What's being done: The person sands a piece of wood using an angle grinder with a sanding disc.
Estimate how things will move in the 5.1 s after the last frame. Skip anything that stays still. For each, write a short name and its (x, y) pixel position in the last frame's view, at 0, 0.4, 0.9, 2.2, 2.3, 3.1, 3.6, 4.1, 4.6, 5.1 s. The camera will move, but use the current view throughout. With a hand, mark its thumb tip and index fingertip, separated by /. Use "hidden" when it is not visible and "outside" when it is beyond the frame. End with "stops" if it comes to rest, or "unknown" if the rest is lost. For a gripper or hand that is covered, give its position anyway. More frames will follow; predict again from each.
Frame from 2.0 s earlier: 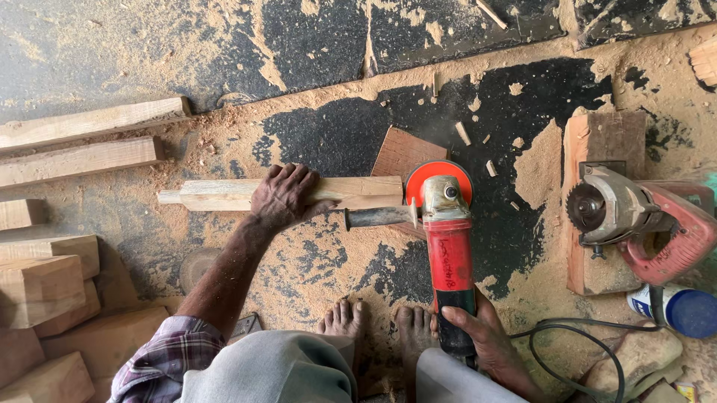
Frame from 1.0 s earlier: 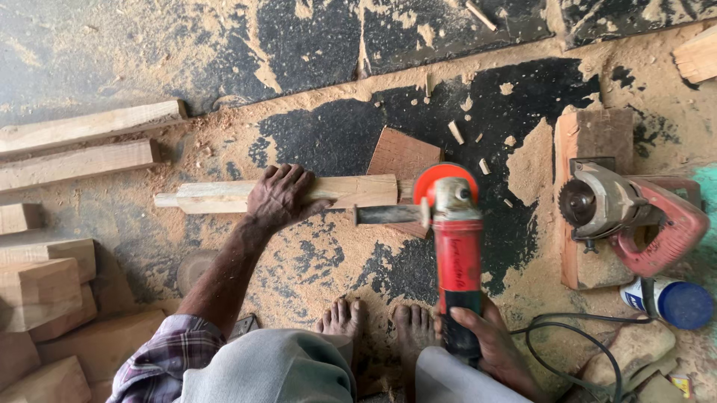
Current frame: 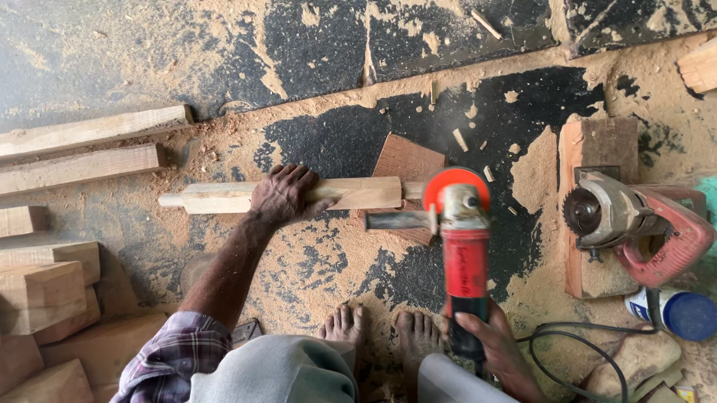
red angle grinder: (465, 259) (447, 252) (453, 249) (451, 251) (453, 254) (464, 262) (463, 255) (464, 254) (444, 252) (442, 253)
left hand: (332, 204)/(312, 186) (330, 200)/(309, 184) (326, 197)/(306, 185) (330, 215)/(307, 184) (331, 218)/(306, 187) (331, 203)/(309, 186) (333, 206)/(310, 186) (310, 210)/(321, 177) stops
right hand: (460, 317)/(450, 302) (444, 309)/(437, 295) (451, 306)/(439, 294) (450, 308)/(444, 293) (452, 307)/(446, 295) (461, 318)/(452, 305) (464, 312)/(454, 299) (463, 310)/(450, 299) (442, 307)/(435, 298) (438, 306)/(435, 286)

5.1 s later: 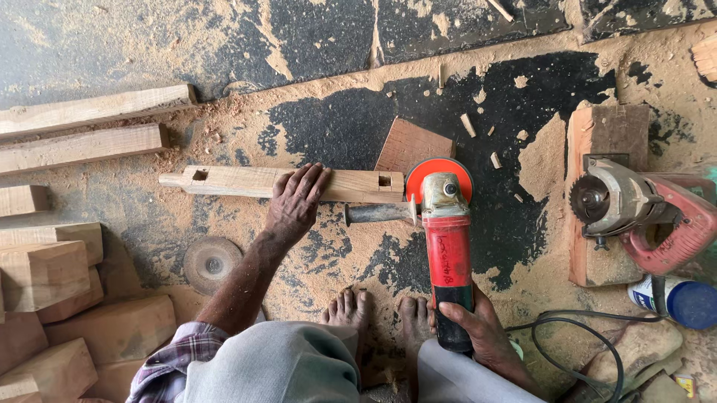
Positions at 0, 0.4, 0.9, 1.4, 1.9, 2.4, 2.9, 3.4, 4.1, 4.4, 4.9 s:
red angle grinder: (449, 250) (468, 258) (449, 250) (467, 253) (485, 255) (447, 249) (465, 252) (447, 246) (450, 246) (451, 247) (457, 257)
right hand: (444, 304)/(441, 282) (461, 317)/(455, 299) (444, 306)/(441, 286) (464, 312)/(459, 295) (479, 313)/(472, 296) (443, 303)/(439, 285) (458, 309)/(456, 289) (445, 302)/(440, 283) (447, 304)/(443, 287) (451, 305)/(445, 290) (457, 313)/(450, 301)

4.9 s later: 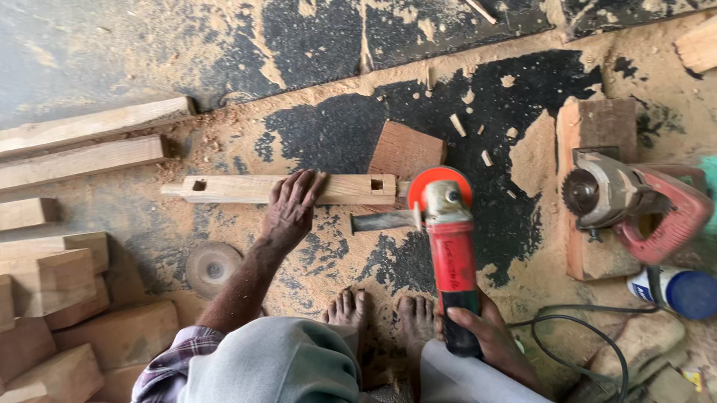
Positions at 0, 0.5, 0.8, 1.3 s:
red angle grinder: (451, 254) (473, 255) (443, 247) (472, 255)
right hand: (453, 310)/(447, 299) (471, 313)/(464, 298) (445, 302)/(440, 286) (470, 310)/(462, 297)

